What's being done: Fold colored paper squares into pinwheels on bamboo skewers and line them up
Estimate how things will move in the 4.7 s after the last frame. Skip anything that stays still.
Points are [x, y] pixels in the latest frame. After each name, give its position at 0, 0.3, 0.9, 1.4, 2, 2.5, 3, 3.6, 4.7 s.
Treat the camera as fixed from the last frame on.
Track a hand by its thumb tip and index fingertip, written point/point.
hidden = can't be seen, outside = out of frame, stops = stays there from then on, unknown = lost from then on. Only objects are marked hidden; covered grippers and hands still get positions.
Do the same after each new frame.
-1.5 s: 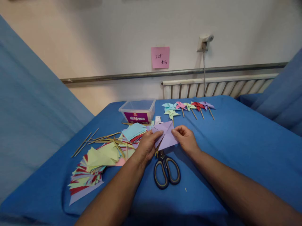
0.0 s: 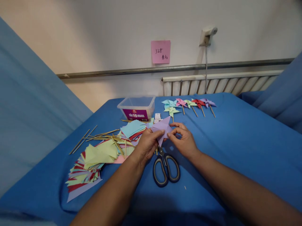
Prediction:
purple paper pinwheel: [163, 129] [164, 128] [164, 129] [167, 136] [166, 139] [169, 132] [169, 130] [159, 128] [162, 128]
left hand: [167, 131]/[167, 126] [169, 133]/[168, 127] [169, 134]/[167, 129] [167, 139]/[168, 135] [168, 142]/[169, 141] [169, 133]/[169, 130] [168, 132]/[164, 132] [158, 129]/[159, 124] [162, 130]/[162, 126]
right hand: [169, 134]/[171, 138] [169, 134]/[170, 138] [169, 135]/[171, 139] [172, 130]/[175, 120] [169, 139]/[167, 133] [171, 130]/[173, 127] [171, 131]/[173, 127] [169, 140]/[164, 130] [165, 139]/[165, 140]

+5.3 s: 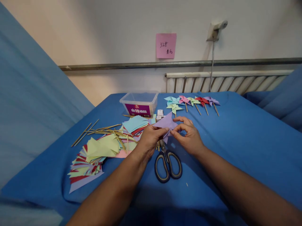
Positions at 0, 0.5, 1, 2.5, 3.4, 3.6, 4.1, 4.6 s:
purple paper pinwheel: [168, 126] [167, 126] [167, 127] [174, 136] [175, 127] [174, 127] [163, 125] [168, 127]
left hand: [170, 130]/[169, 127] [170, 130]/[168, 130] [171, 129]/[169, 128] [173, 138]/[171, 133] [174, 129]/[172, 125] [173, 129]/[171, 127] [161, 123]/[160, 119] [168, 127]/[166, 123]
right hand: [172, 132]/[175, 135] [172, 132]/[173, 134] [173, 132]/[174, 135] [171, 136]/[172, 129] [174, 125]/[177, 121] [174, 125]/[176, 122] [171, 136]/[169, 126] [170, 132]/[171, 133]

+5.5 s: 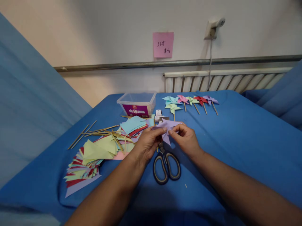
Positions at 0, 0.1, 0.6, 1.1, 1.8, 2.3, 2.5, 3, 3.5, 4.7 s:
purple paper pinwheel: [167, 129] [167, 129] [167, 129] [167, 129] [168, 129] [170, 142] [170, 140] [170, 129] [161, 125] [167, 127]
left hand: [168, 129]/[166, 128] [168, 130]/[166, 127] [169, 130]/[166, 129] [168, 130]/[166, 129] [168, 130]/[166, 126] [170, 142]/[171, 139] [170, 140]/[168, 138] [171, 130]/[169, 127] [160, 125]/[159, 121] [169, 130]/[167, 127]
right hand: [170, 132]/[172, 135] [170, 132]/[172, 135] [169, 132]/[172, 135] [169, 131]/[172, 135] [173, 126]/[175, 124] [168, 139]/[168, 129] [168, 137]/[169, 128] [171, 127]/[176, 122] [171, 135]/[167, 125] [170, 131]/[172, 134]

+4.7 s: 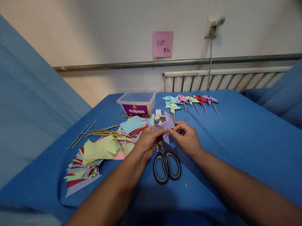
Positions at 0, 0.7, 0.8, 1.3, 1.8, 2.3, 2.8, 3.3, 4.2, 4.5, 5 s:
purple paper pinwheel: [167, 127] [167, 127] [167, 127] [164, 127] [153, 113] [156, 115] [154, 115] [155, 115] [154, 115] [154, 114] [157, 115]
left hand: [169, 130]/[167, 126] [169, 130]/[167, 128] [169, 131]/[167, 128] [164, 128]/[163, 126] [152, 115]/[150, 114] [156, 116]/[154, 114] [155, 116]/[153, 114] [155, 116]/[153, 114] [155, 116]/[153, 114] [154, 116]/[153, 114] [158, 117]/[157, 114]
right hand: [170, 131]/[172, 134] [170, 130]/[172, 134] [170, 130]/[172, 134] [184, 118]/[180, 121] [177, 122]/[177, 124] [164, 124]/[161, 124] [161, 127]/[159, 126] [161, 127]/[160, 125] unknown

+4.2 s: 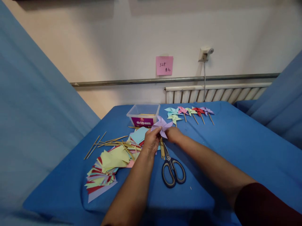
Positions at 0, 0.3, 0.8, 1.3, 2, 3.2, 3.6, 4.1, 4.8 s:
purple paper pinwheel: [162, 126] [162, 126] [165, 127] [167, 128] [168, 128] stops
left hand: [163, 128]/[161, 125] [163, 127]/[161, 125] [166, 128]/[165, 126] [168, 129]/[166, 127] [169, 129]/[167, 128] [170, 130]/[168, 128] stops

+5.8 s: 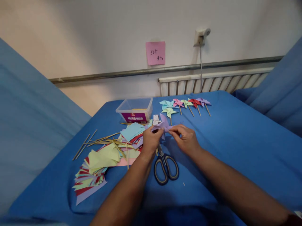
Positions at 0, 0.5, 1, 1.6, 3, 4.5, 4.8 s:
purple paper pinwheel: [163, 126] [165, 126] [166, 126] [168, 125] [170, 127] [162, 124] [159, 125]
left hand: [164, 129]/[163, 128] [168, 130]/[166, 130] [169, 130]/[167, 130] [169, 131]/[167, 131] [171, 132]/[168, 129] [169, 130]/[168, 127] [164, 128]/[163, 127]
right hand: [171, 131]/[169, 131] [171, 130]/[169, 131] [171, 130]/[169, 131] [171, 130]/[170, 131] [171, 130]/[172, 133] [168, 134]/[165, 129] [166, 139]/[161, 130]

